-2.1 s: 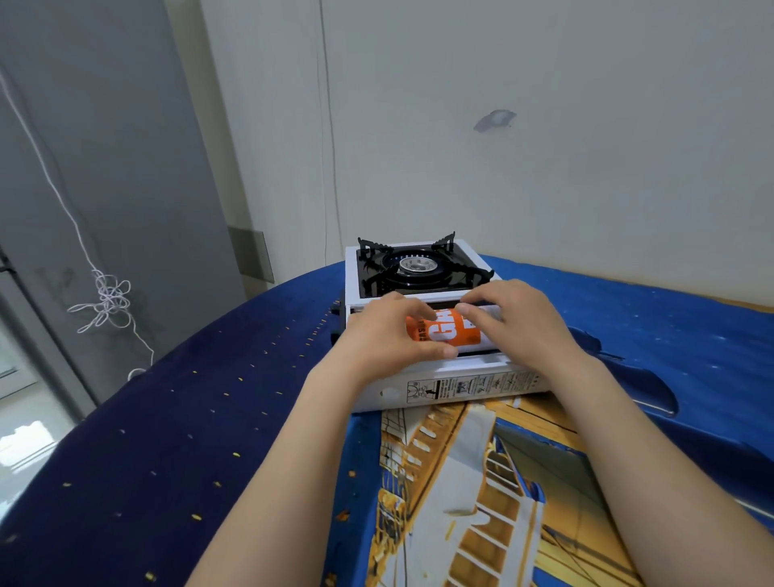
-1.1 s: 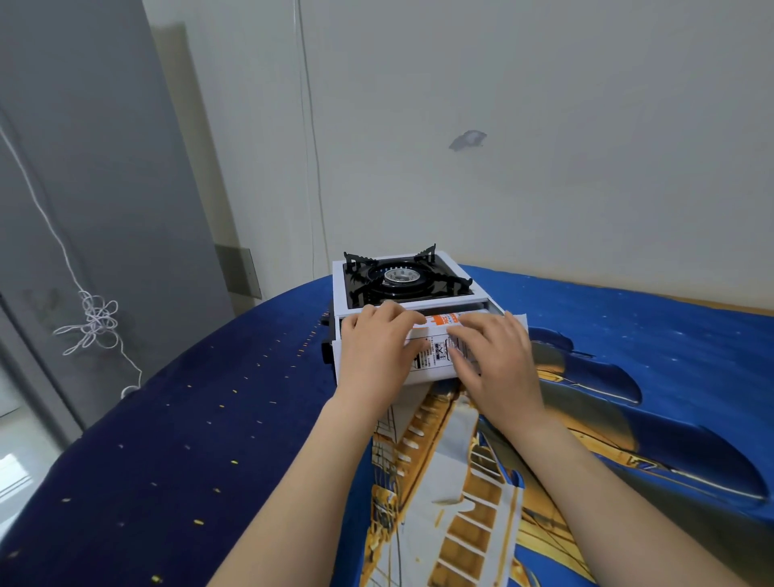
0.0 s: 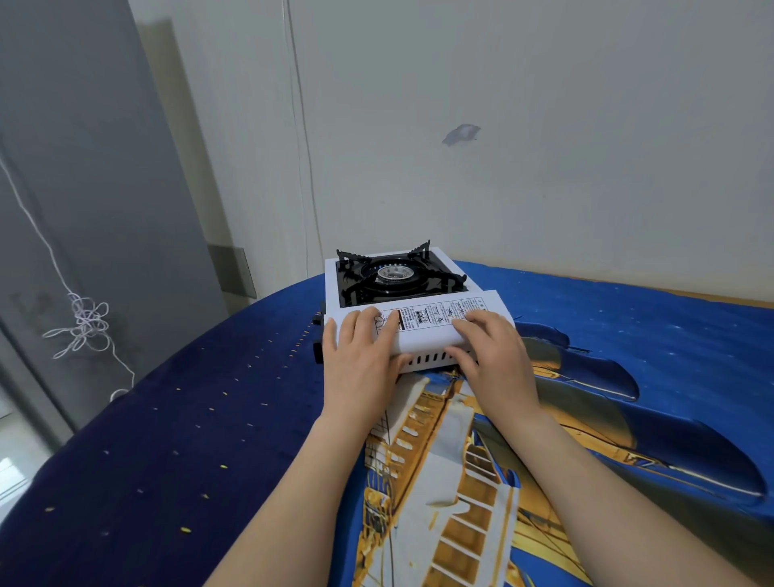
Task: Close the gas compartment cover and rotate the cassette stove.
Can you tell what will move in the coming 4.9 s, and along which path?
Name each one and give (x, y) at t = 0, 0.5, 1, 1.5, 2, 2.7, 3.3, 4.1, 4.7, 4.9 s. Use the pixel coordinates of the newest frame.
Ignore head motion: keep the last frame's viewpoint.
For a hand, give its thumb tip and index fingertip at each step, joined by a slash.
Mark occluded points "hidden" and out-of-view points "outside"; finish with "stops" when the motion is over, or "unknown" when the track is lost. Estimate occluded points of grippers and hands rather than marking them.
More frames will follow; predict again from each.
white portable cassette stove: (405, 303) (404, 302) (406, 301) (406, 303) (407, 303) (406, 302) (418, 303) (428, 305) (427, 303) (420, 302)
left hand: (404, 354)/(388, 316) (384, 339)/(381, 318) (385, 339)/(305, 310) (372, 344)/(321, 325) (370, 342)/(323, 327) (372, 339)/(324, 327) (412, 338)/(365, 346) (374, 326)/(373, 345) (385, 305)/(369, 324) (387, 310)/(375, 327)
right hand: (456, 349)/(460, 324) (458, 343)/(455, 317) (467, 323)/(521, 294) (471, 327)/(485, 314) (472, 326)/(485, 317) (472, 323)/(488, 320) (439, 328)/(478, 333) (492, 326)/(512, 328) (472, 335)/(500, 339) (484, 332)/(502, 331)

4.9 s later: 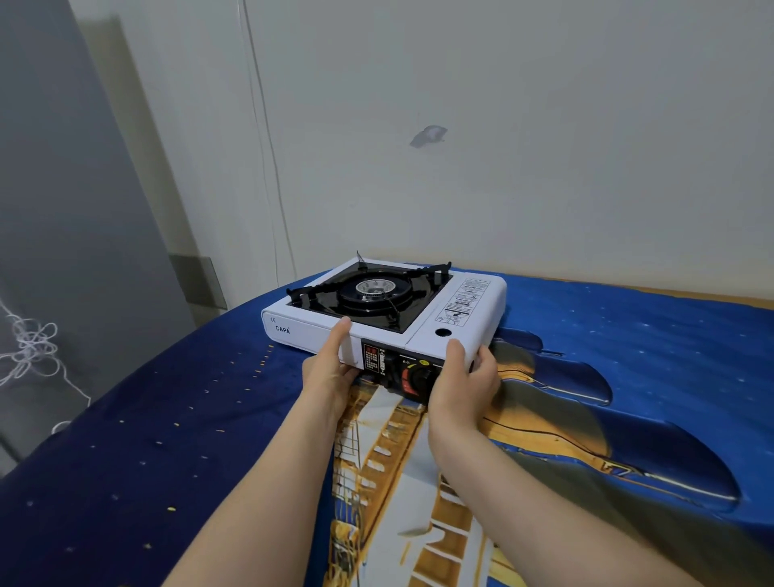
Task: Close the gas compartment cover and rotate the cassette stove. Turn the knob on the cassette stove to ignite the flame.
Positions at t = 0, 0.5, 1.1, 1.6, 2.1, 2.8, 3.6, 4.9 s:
white portable cassette stove: (388, 312) (361, 320) (359, 327) stops
left hand: (354, 322)/(344, 340) (355, 326)/(334, 353) (365, 336)/(339, 358) (363, 333)/(347, 360) (431, 349)/(408, 370) (426, 370)/(426, 354) (429, 399)/(443, 385) (426, 397)/(435, 402)
right hand: (455, 343)/(474, 340) (467, 327)/(473, 329) (471, 315)/(467, 326) (475, 313)/(466, 328) (474, 319)/(465, 323) stops

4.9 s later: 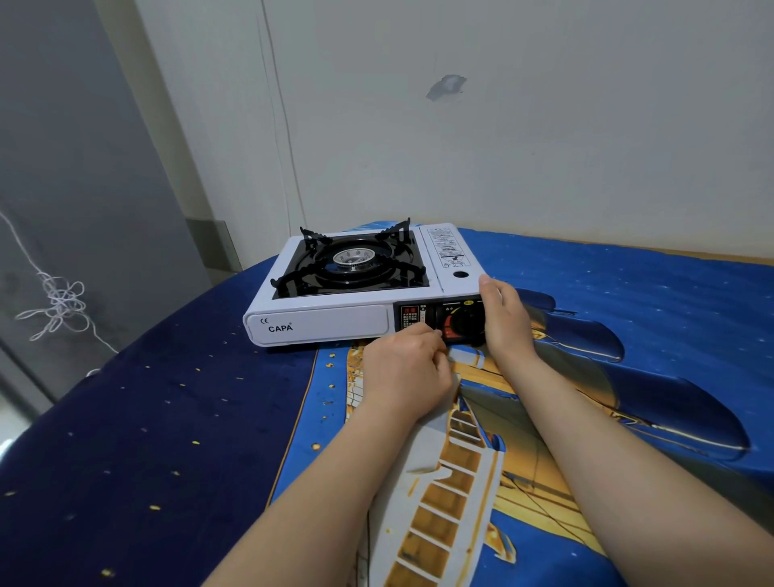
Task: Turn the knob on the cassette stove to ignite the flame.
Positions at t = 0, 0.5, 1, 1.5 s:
left hand: (436, 347)/(445, 353) (438, 351)/(434, 369) (439, 350)/(440, 358) (422, 341)/(435, 346)

